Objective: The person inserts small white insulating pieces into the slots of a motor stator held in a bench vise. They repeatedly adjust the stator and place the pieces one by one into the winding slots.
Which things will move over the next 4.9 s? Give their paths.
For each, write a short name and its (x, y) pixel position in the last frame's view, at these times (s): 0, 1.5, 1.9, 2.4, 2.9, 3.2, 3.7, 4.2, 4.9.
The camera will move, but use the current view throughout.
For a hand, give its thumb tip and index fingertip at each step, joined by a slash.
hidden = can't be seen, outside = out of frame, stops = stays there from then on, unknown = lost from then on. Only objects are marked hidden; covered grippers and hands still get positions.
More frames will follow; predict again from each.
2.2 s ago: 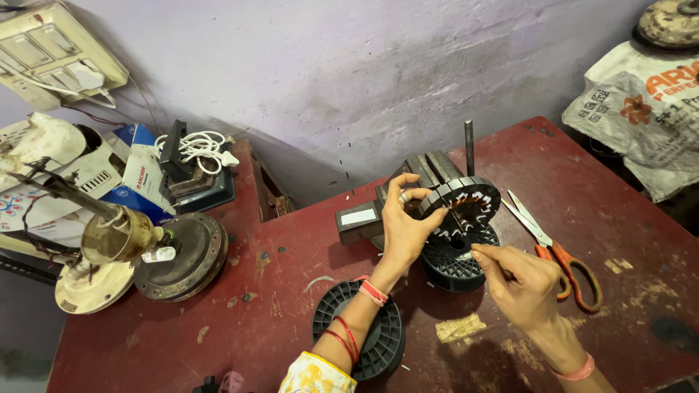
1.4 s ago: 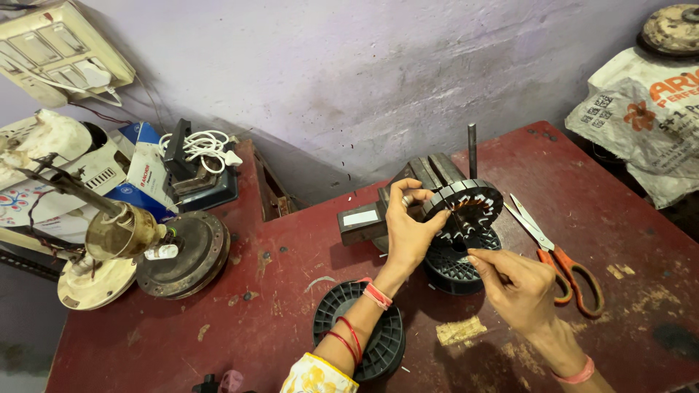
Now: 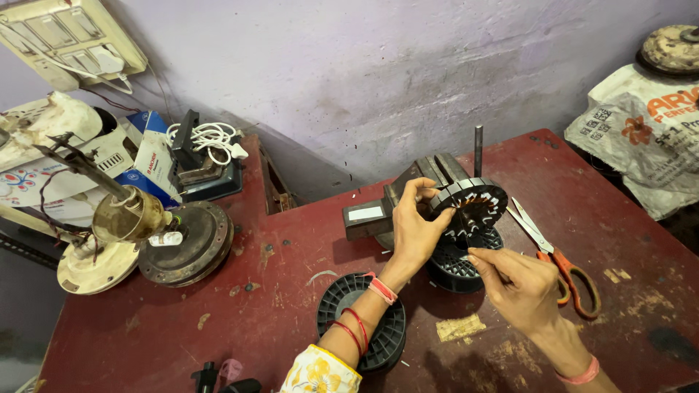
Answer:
thin copper winding wire: (464, 237) (450, 208) (438, 211) (445, 204) (446, 206) (447, 207) (448, 206) (445, 196) (459, 194)
left hand: (451, 210)/(432, 185) (433, 206)/(431, 205) (430, 205)/(430, 203) (433, 191)/(431, 189) (432, 193)/(430, 190) (433, 191)/(420, 190) (432, 192)/(433, 189) (435, 191)/(432, 190) (431, 191)/(442, 187)
right hand: (472, 257)/(474, 249) (464, 212)/(469, 205) (445, 220)/(450, 211) (456, 215)/(460, 209) (458, 217)/(460, 210) (459, 216)/(463, 210) (461, 217)/(464, 209) (463, 208)/(458, 196) (476, 206)/(477, 195)

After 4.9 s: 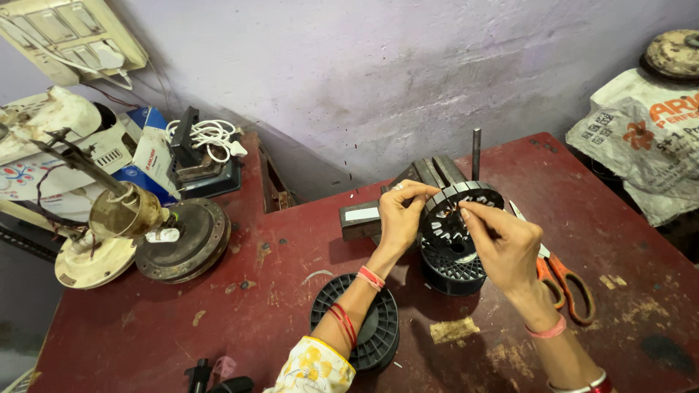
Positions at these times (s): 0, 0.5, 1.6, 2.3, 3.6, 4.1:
thin copper winding wire: (451, 199) (454, 208) (471, 230) (468, 234) (482, 242) (481, 243)
left hand: (425, 195)/(435, 191) (430, 197)/(441, 193) (439, 197)/(437, 195) (441, 201)/(443, 200) (456, 215)/(443, 197) (461, 218)/(448, 197)
right hand: (467, 211)/(468, 200) (469, 226)/(469, 216) (497, 258)/(494, 248) (494, 261)/(489, 251) (497, 266)/(496, 255) (496, 269)/(494, 258)

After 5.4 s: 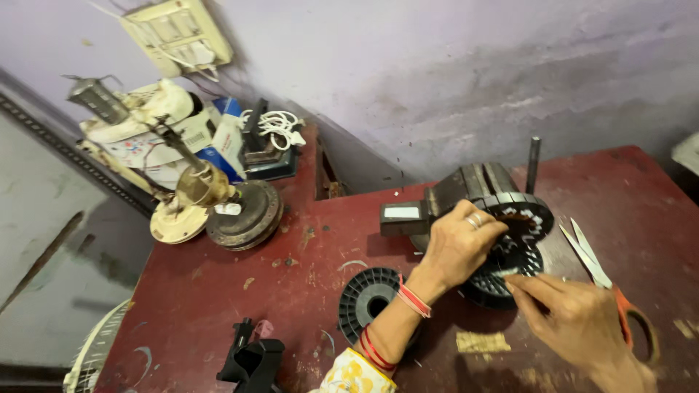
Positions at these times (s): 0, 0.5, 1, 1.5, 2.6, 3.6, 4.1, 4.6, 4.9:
thin copper winding wire: (505, 262) (505, 251) (499, 249) (482, 222) (476, 221) (477, 218) (475, 214) (478, 204) (486, 202)
left hand: (497, 235)/(504, 226) (484, 238)/(484, 231) (479, 247)/(473, 245) (466, 220)/(466, 224) (462, 208)/(463, 210) (463, 203)/(462, 202) stops
right hand: (515, 287)/(512, 277) (527, 272)/(526, 261) (517, 253)/(521, 244) (500, 229)/(498, 214) (488, 233)/(491, 226) (489, 230)/(493, 224) (495, 229)/(493, 223) (501, 219)/(496, 207) (511, 214)/(510, 202)

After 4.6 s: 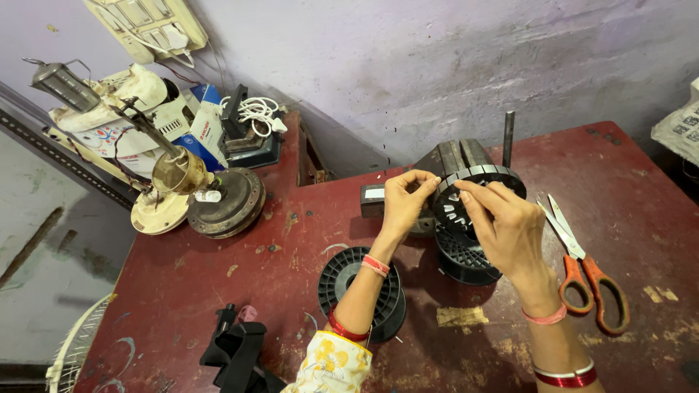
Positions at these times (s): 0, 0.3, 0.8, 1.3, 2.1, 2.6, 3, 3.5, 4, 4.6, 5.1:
thin copper winding wire: (448, 181) (456, 179) (459, 182) (457, 190) (473, 215) (466, 230) (467, 232) (465, 234) (463, 235) stops
left hand: (438, 180)/(438, 183) (435, 179)/(436, 180) (442, 172)/(443, 175) (446, 178)/(448, 181) (440, 181)/(440, 165) (456, 201)/(445, 159) (460, 202)/(451, 166) (450, 198)/(443, 172) (453, 200)/(452, 176) (455, 197)/(442, 170) (457, 199)/(448, 161)
right hand: (466, 193)/(462, 182) (475, 187)/(474, 176) (473, 188)/(477, 184) (468, 201)/(471, 194) (487, 233)/(490, 231) (477, 252)/(480, 248) (474, 257)/(476, 257) (475, 264)/(477, 260) (471, 262)/(474, 260) (472, 263)/(474, 261) (470, 268)/(472, 265)

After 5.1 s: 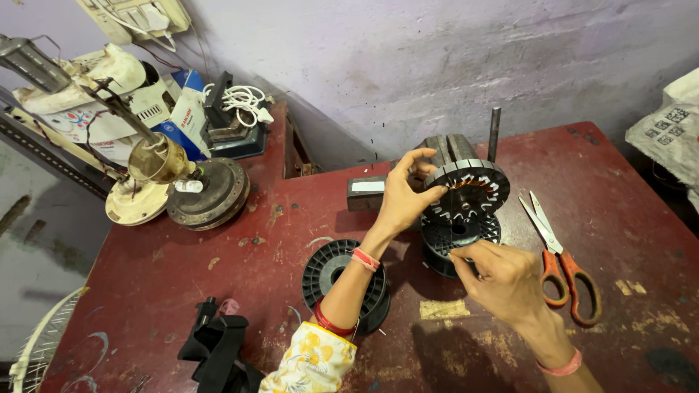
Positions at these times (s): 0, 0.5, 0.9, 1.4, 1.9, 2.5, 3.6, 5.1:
thin copper winding wire: (450, 229) (457, 233) (475, 191) (437, 202) (437, 194) (437, 187) (446, 182) (446, 184)
left hand: (446, 189)/(438, 152) (442, 223)/(452, 216) (445, 223)/(446, 213) (430, 207)/(429, 197) (421, 185)/(419, 181) (421, 172)/(420, 173) (423, 166)/(429, 167) (432, 178)/(437, 169)
right hand: (457, 257)/(459, 254) (470, 249)/(470, 243) (521, 162)/(515, 148) (452, 208)/(448, 199) (449, 210)/(448, 201) (452, 202)/(452, 195) (459, 195)/(460, 185) (463, 234)/(460, 224)

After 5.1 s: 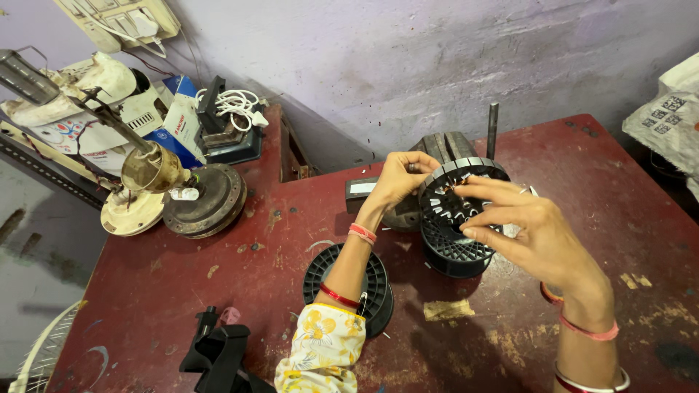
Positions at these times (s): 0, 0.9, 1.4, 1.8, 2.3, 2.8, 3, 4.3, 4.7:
thin copper winding wire: (449, 183) (448, 208) (452, 220) (456, 223) (459, 226) (471, 214) (473, 224) (444, 186) (443, 183)
left hand: (434, 176)/(439, 168) (423, 171)/(441, 171) (440, 194)/(444, 173) (447, 189)/(439, 182) (449, 192)/(437, 183) (432, 193)/(457, 172) (454, 225)/(474, 209) (428, 175)/(429, 180) (431, 165)/(430, 169)
right hand: (468, 234)/(466, 225) (467, 246)/(466, 242) (467, 248)/(465, 243) (467, 251)/(463, 242) (466, 253)/(462, 246) (472, 257)/(469, 246) (480, 255)/(474, 245) (463, 203)/(461, 190) (461, 206)/(457, 192)

